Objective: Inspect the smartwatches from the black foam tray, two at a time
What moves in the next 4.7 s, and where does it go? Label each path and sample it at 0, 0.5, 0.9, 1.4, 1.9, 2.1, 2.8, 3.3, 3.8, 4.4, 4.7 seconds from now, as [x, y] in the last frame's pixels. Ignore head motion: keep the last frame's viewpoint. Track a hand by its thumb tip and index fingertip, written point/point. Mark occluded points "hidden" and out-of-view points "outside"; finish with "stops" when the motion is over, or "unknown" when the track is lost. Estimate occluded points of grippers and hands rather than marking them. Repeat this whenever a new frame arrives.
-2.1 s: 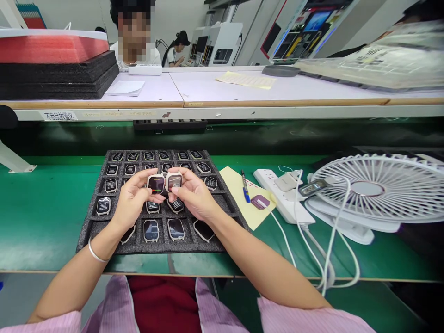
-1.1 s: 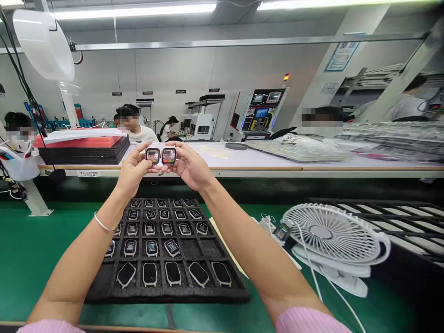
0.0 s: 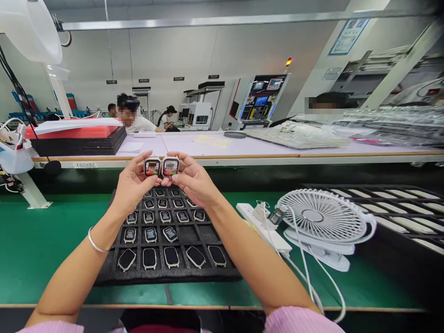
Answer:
silver square smartwatch: [153, 167] [150, 204] [152, 207] [153, 209] [153, 210] [153, 210] [166, 220] [176, 229] [192, 224] [192, 235] [192, 235]
silver square smartwatch: [171, 166] [165, 204] [166, 207] [167, 208] [167, 209] [167, 210] [185, 219] [201, 227] [209, 221] [212, 230] [210, 232]
left hand: [161, 176]/[152, 152] [157, 207]/[151, 193] [156, 209]/[153, 197] stops
right hand: [171, 178]/[167, 155] [165, 206]/[162, 195] [165, 211]/[163, 199] [166, 213]/[164, 201] stops

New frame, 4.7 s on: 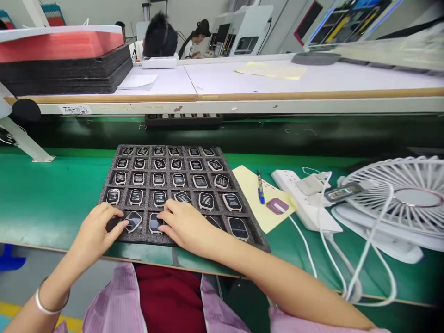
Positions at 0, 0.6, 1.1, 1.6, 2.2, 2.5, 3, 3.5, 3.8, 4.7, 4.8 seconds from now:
silver smartwatch with dark screen: [132, 221] [142, 198] [157, 173] [158, 185] [158, 185] [158, 184] [158, 185] [158, 184] [156, 183] [149, 176] [151, 176]
silver square smartwatch: [157, 223] [165, 218] [178, 179] [177, 190] [175, 193] [179, 189] [179, 189] [179, 188] [178, 189] [156, 226] [157, 223]
left hand: [128, 220]/[123, 219] [139, 200]/[139, 193] [168, 174]/[164, 165] [168, 185]/[165, 171] [166, 188]/[165, 173] [169, 185]/[165, 170] [167, 186]/[165, 171] [167, 186]/[165, 169] [161, 185]/[162, 169] [157, 179]/[155, 164] [155, 180]/[154, 164]
right hand: [161, 229]/[161, 221] [152, 223]/[155, 220] [179, 177]/[171, 168] [179, 190]/[170, 178] [181, 192]/[169, 180] [184, 189]/[172, 177] [185, 189]/[173, 176] [185, 189]/[173, 176] [184, 190]/[172, 177] [156, 228]/[146, 223] [158, 224]/[148, 215]

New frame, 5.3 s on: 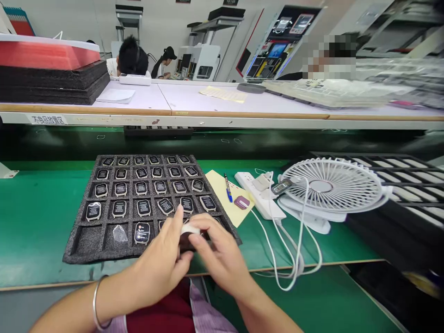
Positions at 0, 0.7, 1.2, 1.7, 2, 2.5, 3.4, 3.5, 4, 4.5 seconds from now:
silver smartwatch with dark screen: [188, 235] [209, 213] [220, 201] stops
silver square smartwatch: [142, 233] [143, 234] [142, 224] [127, 175] [126, 182] [134, 187] stops
silver square smartwatch: [168, 229] [168, 229] [164, 232] [155, 179] [152, 191] stops
left hand: [184, 252]/[185, 206] [136, 240]/[140, 225] [144, 238]/[146, 220] [141, 182]/[136, 170] [136, 187]/[135, 181] [143, 196]/[141, 184] [143, 196]/[142, 182] stops
right hand: [194, 230]/[189, 229] [200, 204]/[197, 207] [163, 236]/[166, 232] [158, 175]/[151, 171] [157, 191]/[149, 182] [158, 193]/[151, 182] stops

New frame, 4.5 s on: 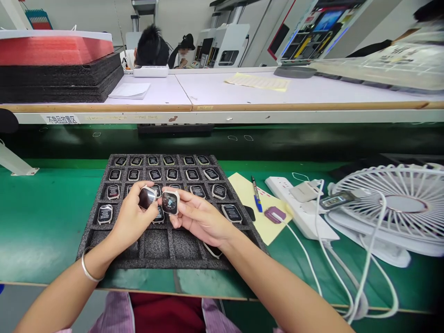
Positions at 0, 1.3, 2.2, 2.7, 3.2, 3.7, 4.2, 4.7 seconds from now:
left hand: [155, 203]/[152, 186] [154, 204]/[154, 187] [158, 207]/[158, 188] [158, 207]/[158, 188] [158, 207]/[158, 189] [159, 202]/[154, 185] [156, 193]/[155, 182] [160, 202]/[156, 191]
right hand: [177, 204]/[163, 190] [177, 210]/[166, 192] [178, 211]/[165, 194] [178, 212]/[165, 196] [178, 211]/[166, 194] [177, 202]/[164, 188] [177, 198]/[172, 184] [175, 206]/[170, 190]

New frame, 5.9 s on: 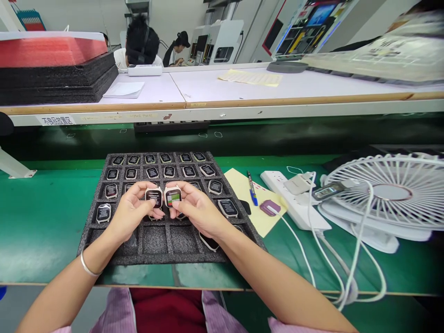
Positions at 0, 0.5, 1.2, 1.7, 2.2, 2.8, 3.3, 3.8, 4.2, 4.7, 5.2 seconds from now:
silver square smartwatch: [154, 198] [157, 199] [156, 199] [156, 199] [155, 198] [143, 205] [122, 218] [146, 186] [144, 174] [139, 146] [140, 144]
silver square smartwatch: [173, 197] [176, 196] [175, 197] [174, 197] [173, 197] [179, 255] [190, 197] [172, 183] [172, 174] [174, 146] [177, 142]
left hand: [159, 200]/[154, 189] [156, 191]/[157, 189] [158, 199]/[157, 190] stops
right hand: [170, 205]/[166, 188] [174, 191]/[168, 187] [170, 202]/[168, 188] [171, 199]/[167, 188] [173, 205]/[168, 187] [174, 282]/[165, 232] [200, 225]/[186, 179] [177, 181]/[170, 172] [177, 163]/[169, 159] [186, 128]/[169, 128] [189, 122]/[172, 123]

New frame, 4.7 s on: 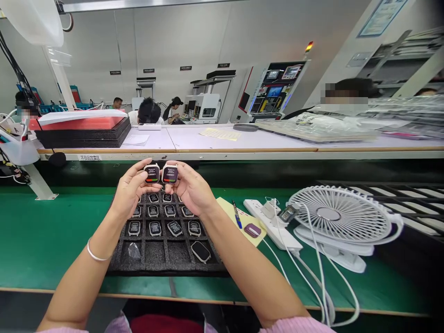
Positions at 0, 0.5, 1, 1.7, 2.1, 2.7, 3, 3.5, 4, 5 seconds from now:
silver square smartwatch: [152, 173] [153, 172] [154, 178] [158, 234] [156, 231] [157, 231] [158, 234] [158, 230] [158, 174] [162, 132]
silver square smartwatch: [170, 174] [171, 172] [173, 177] [175, 232] [172, 231] [173, 229] [174, 230] [174, 226] [176, 173] [184, 130]
left hand: [150, 172]/[151, 160] [148, 169]/[152, 158] [160, 188]/[156, 164] [163, 246]/[158, 219] [163, 241]/[156, 218] [158, 236]/[156, 218] [157, 234]/[157, 219] [155, 230]/[157, 215] [152, 177]/[158, 162] [175, 140]/[165, 113]
right hand: [175, 165]/[167, 165] [176, 163]/[169, 162] [173, 188]/[170, 168] [176, 241]/[172, 221] [172, 240]/[168, 221] [171, 236]/[170, 219] [169, 231]/[169, 220] [169, 231]/[169, 216] [183, 163]/[173, 163] [181, 142]/[179, 118]

